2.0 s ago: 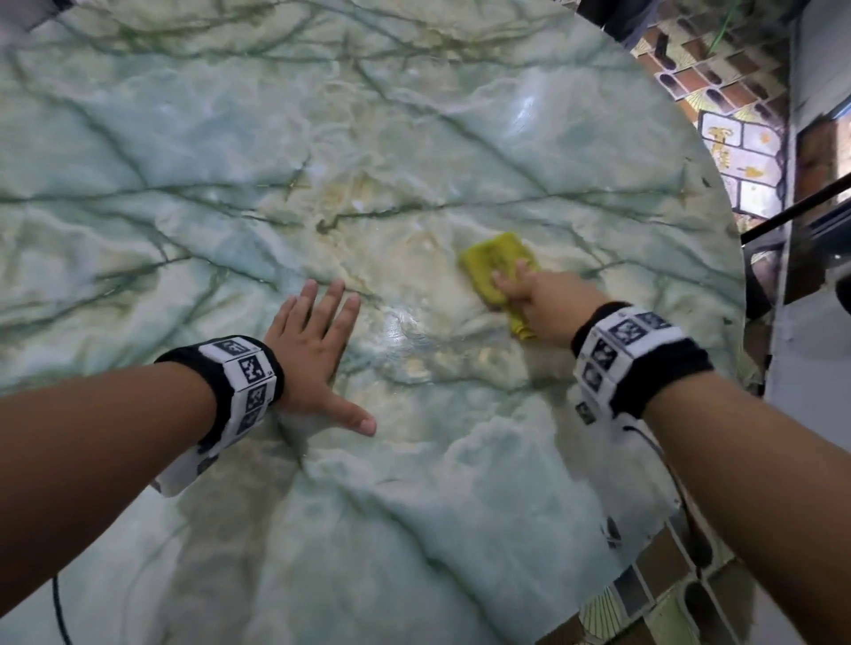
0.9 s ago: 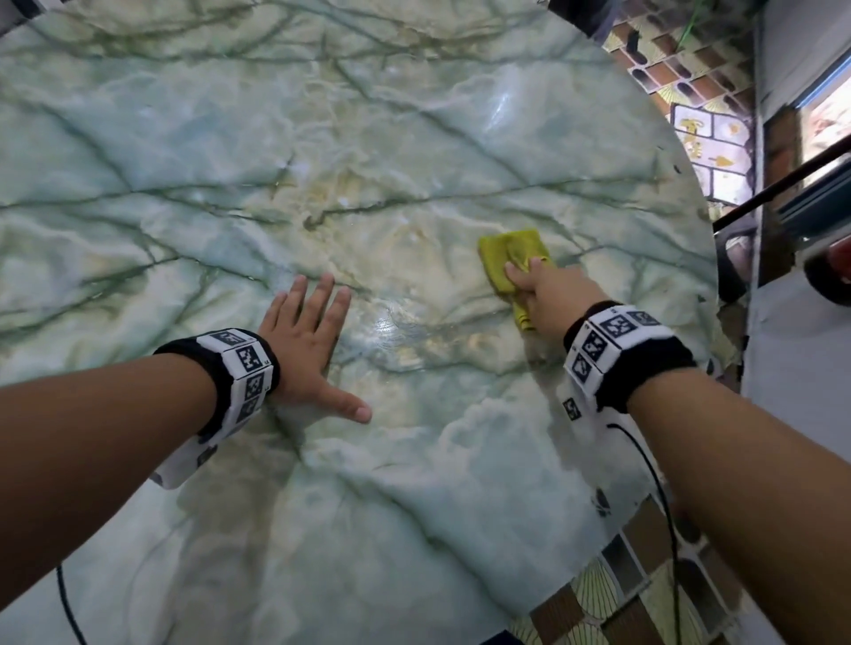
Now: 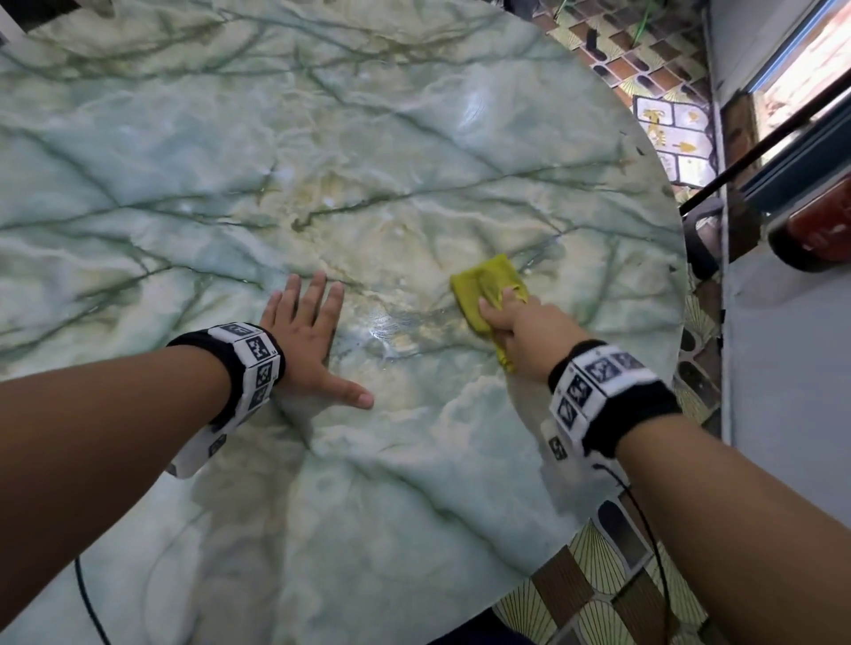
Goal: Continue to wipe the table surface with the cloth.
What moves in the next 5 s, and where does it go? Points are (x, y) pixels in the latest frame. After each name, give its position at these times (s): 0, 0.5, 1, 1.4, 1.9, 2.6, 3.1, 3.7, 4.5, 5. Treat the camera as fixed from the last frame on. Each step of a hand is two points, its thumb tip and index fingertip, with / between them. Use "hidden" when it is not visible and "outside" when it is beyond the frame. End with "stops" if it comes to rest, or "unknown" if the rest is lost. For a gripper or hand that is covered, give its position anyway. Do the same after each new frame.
yellow cloth: (488, 294) (454, 318) (407, 336) (435, 272) (307, 294) (391, 257) (359, 242) (361, 198) (345, 208) (284, 260)
left hand: (375, 397)/(337, 278) (376, 396)/(336, 281) (376, 395)/(336, 282) (329, 373)/(291, 264) (266, 373)/(232, 264) stops
right hand: (507, 332)/(478, 296) (481, 367)/(447, 322) (445, 378)/(406, 340) (455, 300)/(426, 270) (340, 333)/(301, 304) (415, 295)/(382, 261) (385, 278)/(351, 244) (373, 235)/(355, 200) (363, 243)/(341, 209) (315, 300)/(281, 267)

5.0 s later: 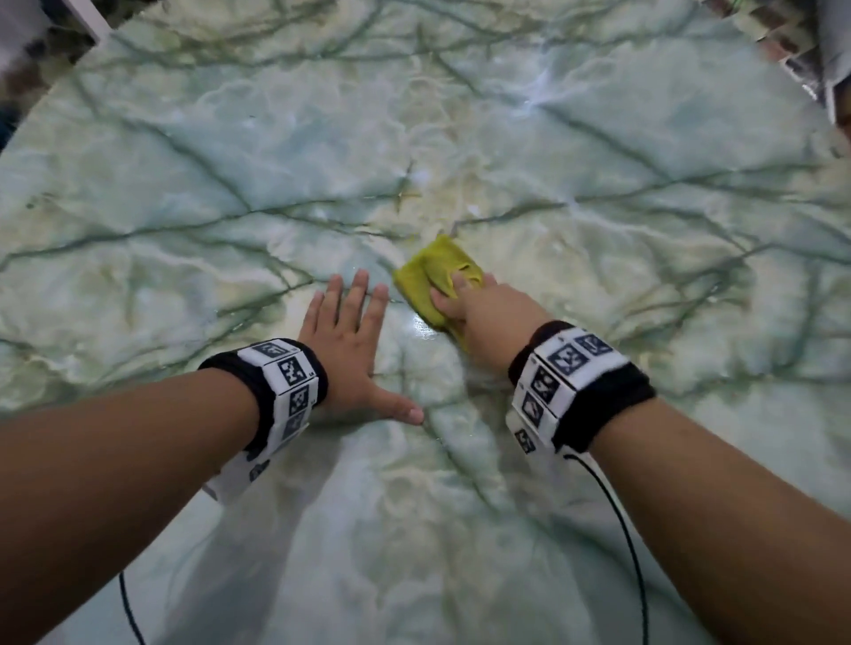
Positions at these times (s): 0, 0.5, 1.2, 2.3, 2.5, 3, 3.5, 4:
yellow cloth: (439, 279) (423, 338) (565, 337) (654, 333) (491, 343) (523, 321) (636, 291) (687, 402)
left hand: (427, 408)/(377, 282) (426, 417)/(380, 281) (419, 431)/(382, 282) stops
right hand: (472, 326)/(432, 286) (457, 398)/(420, 346) (567, 381)/(548, 342) (655, 369)/(641, 325) (506, 386)/(490, 349) (535, 361)/(527, 320) (626, 330)/(613, 295) (693, 447)/(674, 394)

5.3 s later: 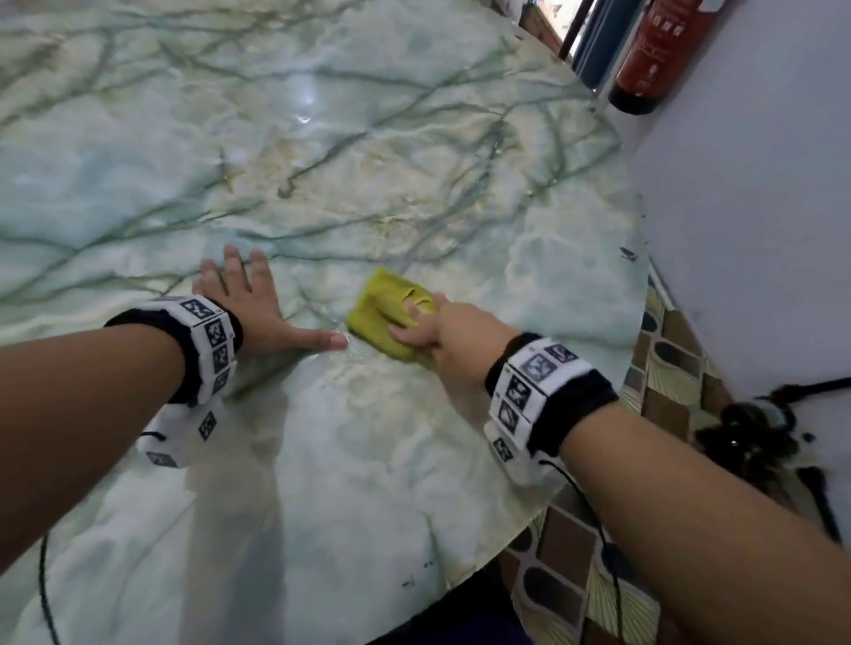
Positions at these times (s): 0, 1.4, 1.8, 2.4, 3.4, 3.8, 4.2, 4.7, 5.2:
yellow cloth: (391, 314) (528, 288) (422, 280) (303, 222) (235, 202) (186, 198) (228, 154) (208, 172) (218, 175)
left hand: (352, 334)/(257, 251) (348, 339)/(262, 251) (322, 357)/(269, 252) (210, 370)/(190, 257) (148, 281)/(153, 188) (149, 283)/(149, 186) (148, 281)/(144, 184) (143, 284)/(144, 187) (142, 288)/(144, 186)
right hand: (407, 339)/(402, 313) (543, 328)/(512, 294) (448, 316)/(414, 284) (326, 257)/(294, 231) (255, 236)/(229, 208) (206, 228)/(183, 208) (234, 187)/(226, 163) (221, 207)/(203, 182) (224, 209)/(212, 186)

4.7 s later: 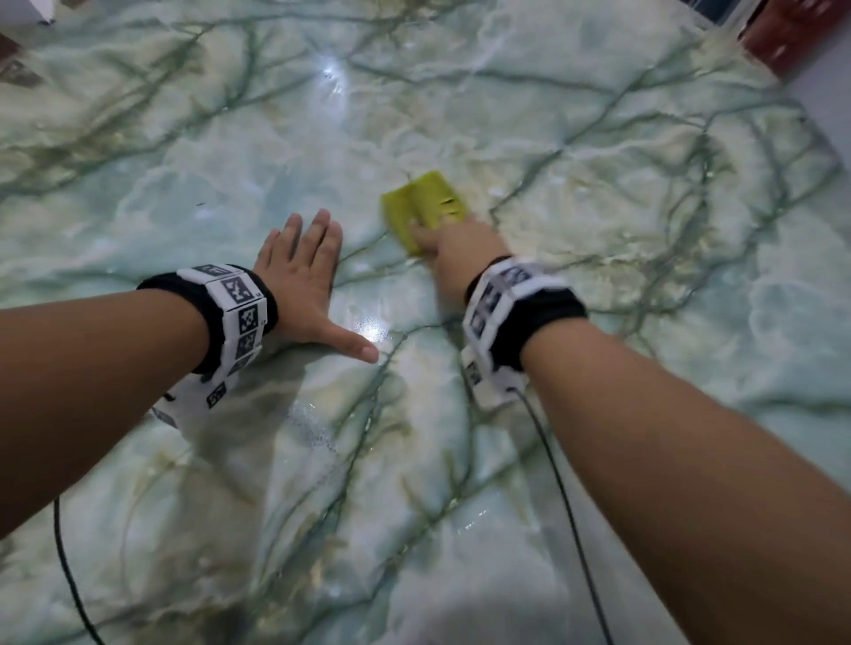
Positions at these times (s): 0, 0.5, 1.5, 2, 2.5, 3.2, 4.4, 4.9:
yellow cloth: (424, 211) (427, 212) (469, 243) (469, 275) (459, 291) (419, 369) (523, 448) (457, 506)
left hand: (381, 350)/(336, 223) (379, 354)/(336, 222) (377, 356)/(337, 224) (375, 361)/(340, 223) (374, 367)/(341, 225) (364, 379)/(343, 226) (318, 489)/(319, 319) (322, 489)/(322, 322)
right hand: (441, 253)/(410, 220) (437, 253)/(412, 223) (481, 289)/(452, 252) (491, 321)/(458, 282) (464, 328)/(450, 296) (440, 409)/(412, 372) (541, 496)/(504, 448) (474, 552)/(442, 513)

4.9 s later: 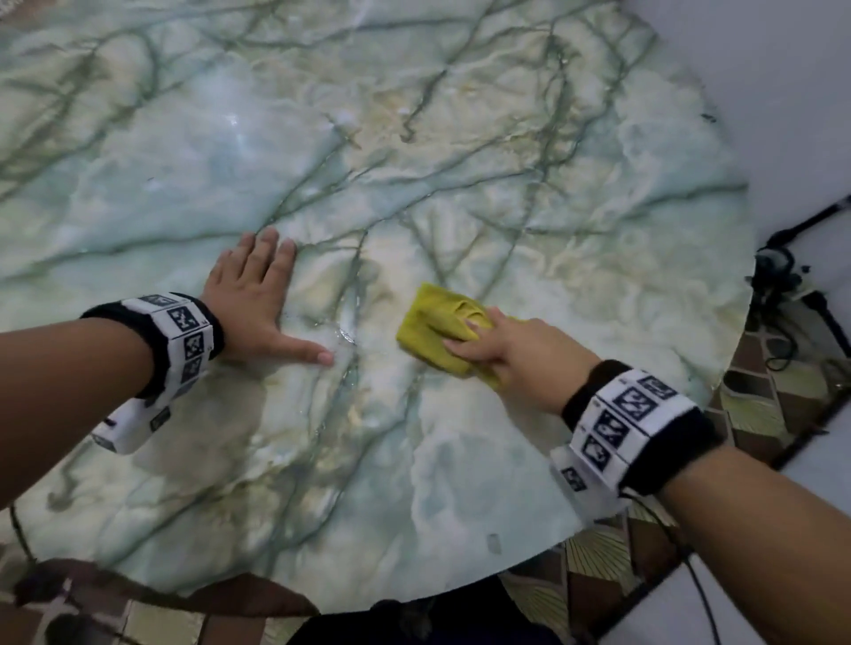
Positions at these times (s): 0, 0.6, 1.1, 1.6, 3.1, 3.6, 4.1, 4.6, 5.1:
yellow cloth: (445, 330) (510, 318) (514, 341) (467, 348) (476, 330) (521, 319) (568, 330) (549, 340) (590, 341)
left hand: (333, 350)/(290, 239) (324, 361)/(290, 238) (327, 359)/(291, 236) (329, 359)/(293, 237) (326, 362)/(292, 240) (329, 359)/(293, 238) (434, 422)/(408, 282) stops
right hand: (469, 360)/(436, 339) (534, 360)/(497, 325) (548, 382)/(505, 346) (498, 385)/(458, 354) (497, 369)/(468, 338) (536, 360)/(512, 323) (582, 375)/(554, 334) (575, 383)/(541, 343) (611, 388)/(578, 348)

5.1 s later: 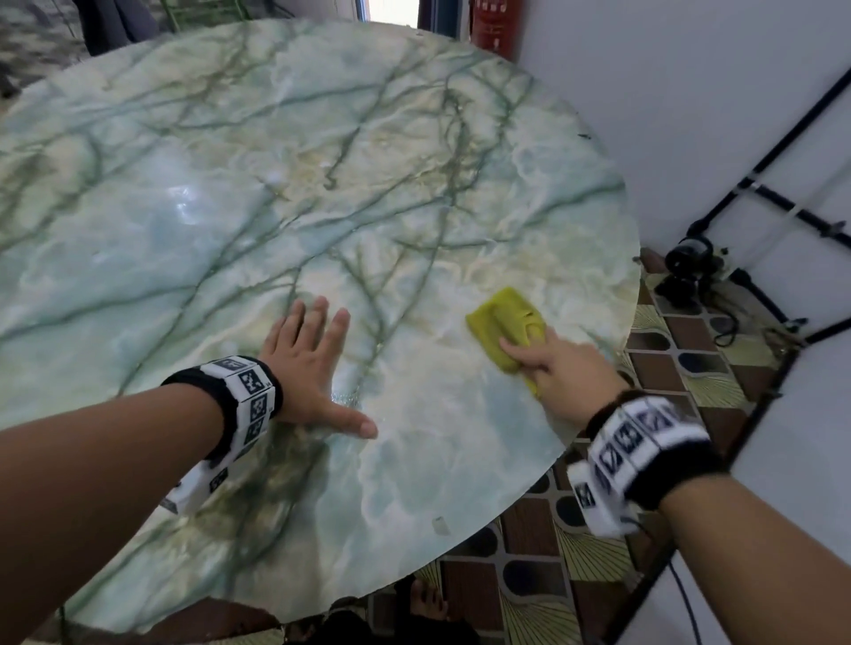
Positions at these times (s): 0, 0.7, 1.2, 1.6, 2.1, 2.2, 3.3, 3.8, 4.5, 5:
yellow cloth: (507, 328) (560, 334) (437, 345) (405, 288) (368, 303) (383, 267) (350, 262) (285, 303) (281, 295) (210, 294)
left hand: (376, 426)/(340, 306) (377, 425)/(343, 305) (368, 433)/(338, 308) (248, 400)/(231, 289) (219, 414)/(218, 296) (220, 416)/(219, 298) (215, 416)/(214, 297) (214, 418)/(214, 296) (212, 416)/(215, 298) (126, 403)/(146, 284)
right hand: (532, 366)/(498, 337) (582, 367)/(548, 338) (466, 377)/(431, 349) (414, 315)/(399, 283) (387, 332)/(361, 308) (393, 293)/(377, 268) (346, 294)/(346, 265) (293, 298)/(302, 278) (275, 316)/(282, 279) (217, 328)/(218, 285)

